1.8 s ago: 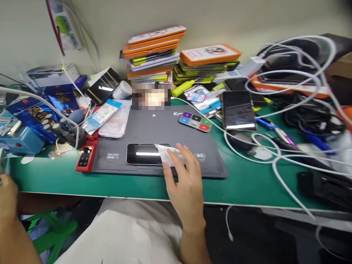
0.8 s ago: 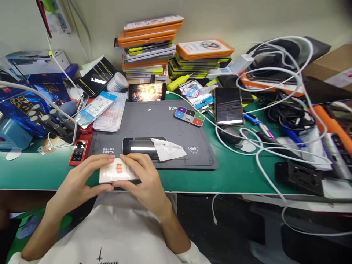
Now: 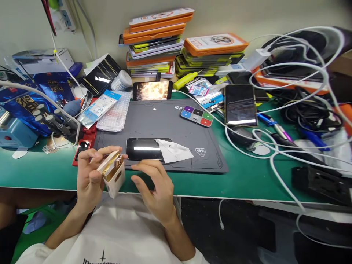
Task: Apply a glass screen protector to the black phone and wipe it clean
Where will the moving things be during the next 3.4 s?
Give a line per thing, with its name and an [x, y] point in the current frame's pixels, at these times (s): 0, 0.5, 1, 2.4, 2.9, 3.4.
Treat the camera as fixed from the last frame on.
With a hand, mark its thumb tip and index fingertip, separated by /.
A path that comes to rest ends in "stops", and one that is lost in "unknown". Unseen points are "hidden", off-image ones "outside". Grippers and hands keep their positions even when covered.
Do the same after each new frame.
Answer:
white cigarette pack: [113, 174] [129, 176] [128, 187] hidden hidden [39, 168]
slim white cigarette with gold filter: hidden hidden [130, 187] [131, 174] [133, 170] [141, 177]
left hand: [96, 175]/[100, 161] [125, 186]/[132, 165] [120, 201]/[137, 165] unknown
right hand: [133, 175]/[129, 170] [137, 171]/[129, 170] [132, 184]/[127, 189] [162, 172]/[161, 173] [163, 168]/[162, 168] [166, 174]/[164, 175]

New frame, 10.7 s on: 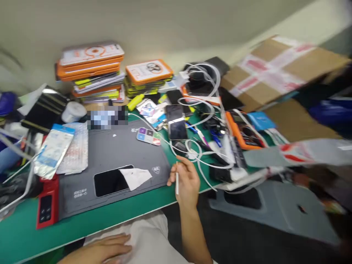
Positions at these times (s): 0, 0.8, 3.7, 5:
slim white cigarette with gold filter: [177, 181] [176, 181] [175, 181] [156, 203]
right hand: [177, 163]/[175, 157] [177, 166]/[176, 159] [173, 170]/[171, 169] [139, 214]/[136, 202]

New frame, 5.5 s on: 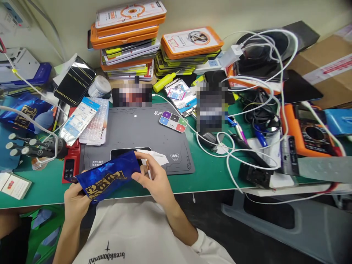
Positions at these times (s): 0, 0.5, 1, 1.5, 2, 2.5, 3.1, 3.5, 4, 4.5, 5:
slim white cigarette with gold filter: [149, 170] [152, 167] [165, 179] [165, 180] hidden hidden [168, 178] [165, 176] [168, 179] [167, 178] [163, 177]
blue foil pouch with gold lettering: [109, 177] [115, 171] [127, 175] [128, 174] [129, 166] [128, 171] [131, 174] [128, 173] [130, 174] [129, 173] [127, 173]
left hand: [100, 184]/[95, 188] [108, 181]/[106, 183] [118, 182]/[116, 183] [117, 180]/[117, 177] [123, 182]/[117, 184] [124, 181]/[119, 186] [128, 180]/[123, 185] [126, 185]/[119, 191] [127, 179]/[118, 189] [127, 178]/[116, 189] [125, 178]/[115, 188]
right hand: [130, 172]/[131, 157] [134, 170]/[135, 157] [141, 172]/[144, 159] [138, 187]/[144, 154] [142, 177]/[146, 153] [141, 180]/[146, 155] [142, 182]/[149, 156] [139, 187]/[144, 158] [140, 183]/[144, 159] [141, 181]/[145, 160] [137, 182]/[141, 156]

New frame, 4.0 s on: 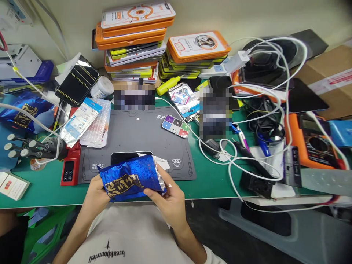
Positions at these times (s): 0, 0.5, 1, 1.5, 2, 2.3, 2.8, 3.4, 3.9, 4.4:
slim white cigarette with gold filter: [170, 186] [169, 184] [165, 184] [163, 180] [161, 180] [161, 182] [169, 182] [169, 176] hidden hidden
blue foil pouch with gold lettering: [131, 178] [130, 178] [128, 177] [126, 176] [123, 175] [125, 176] [130, 180] [133, 176] [123, 183] [115, 183]
left hand: [128, 184]/[118, 193] [128, 183]/[116, 193] [126, 183]/[115, 192] [122, 179]/[114, 187] [117, 178]/[113, 178] [119, 179]/[115, 180] [123, 188]/[124, 186] [118, 183]/[119, 185] [131, 190]/[141, 199] [122, 192]/[120, 181]
right hand: [141, 188]/[146, 164] [142, 187]/[146, 164] [138, 188]/[143, 161] [138, 187]/[140, 162] [139, 186]/[138, 165] [141, 184]/[139, 167] [146, 188]/[144, 167] [143, 175]/[153, 181] [129, 188]/[139, 198] [123, 192]/[127, 188]

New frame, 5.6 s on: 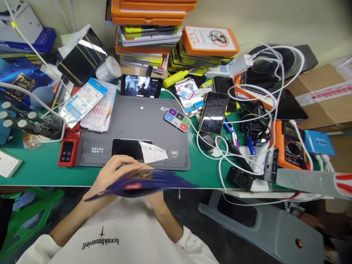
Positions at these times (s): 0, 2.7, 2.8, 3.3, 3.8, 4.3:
blue foil pouch with gold lettering: [140, 183] [127, 181] [125, 181] [125, 182] [120, 178] [119, 172]
left hand: [130, 174]/[142, 165] [111, 185]/[119, 178] [107, 183]/[118, 177] [105, 184]/[117, 175] [99, 181]/[110, 167] [100, 175]/[108, 167]
right hand: [135, 162]/[137, 161] [124, 177]/[134, 188] [123, 180]/[135, 187] [120, 181]/[137, 191] [118, 178]/[126, 191] [134, 164]/[132, 174]

